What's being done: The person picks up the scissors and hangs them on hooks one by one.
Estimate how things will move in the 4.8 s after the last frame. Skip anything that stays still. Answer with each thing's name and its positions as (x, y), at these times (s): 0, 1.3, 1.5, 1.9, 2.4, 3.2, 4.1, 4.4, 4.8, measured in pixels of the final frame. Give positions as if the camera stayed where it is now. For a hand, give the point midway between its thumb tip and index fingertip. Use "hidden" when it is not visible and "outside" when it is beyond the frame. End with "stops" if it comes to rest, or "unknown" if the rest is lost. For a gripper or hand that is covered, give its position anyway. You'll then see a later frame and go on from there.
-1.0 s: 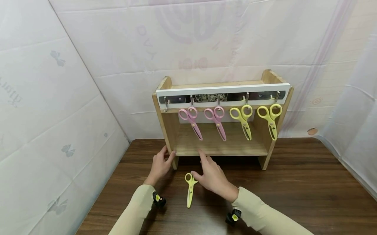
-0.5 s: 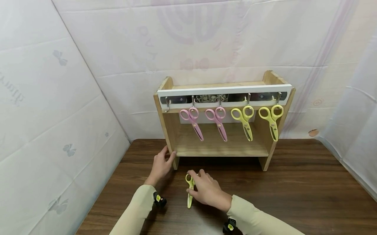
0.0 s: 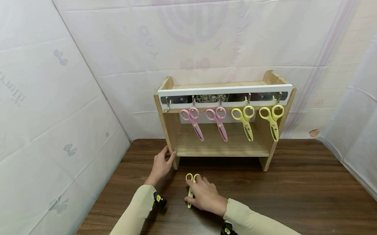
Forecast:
yellow scissors: (191, 188) (196, 187) (197, 186) (197, 185) (195, 186) (189, 163) (169, 127) stops
right hand: (181, 194) (199, 193) (201, 191) (202, 192) (202, 194) (194, 171) (173, 140) stops

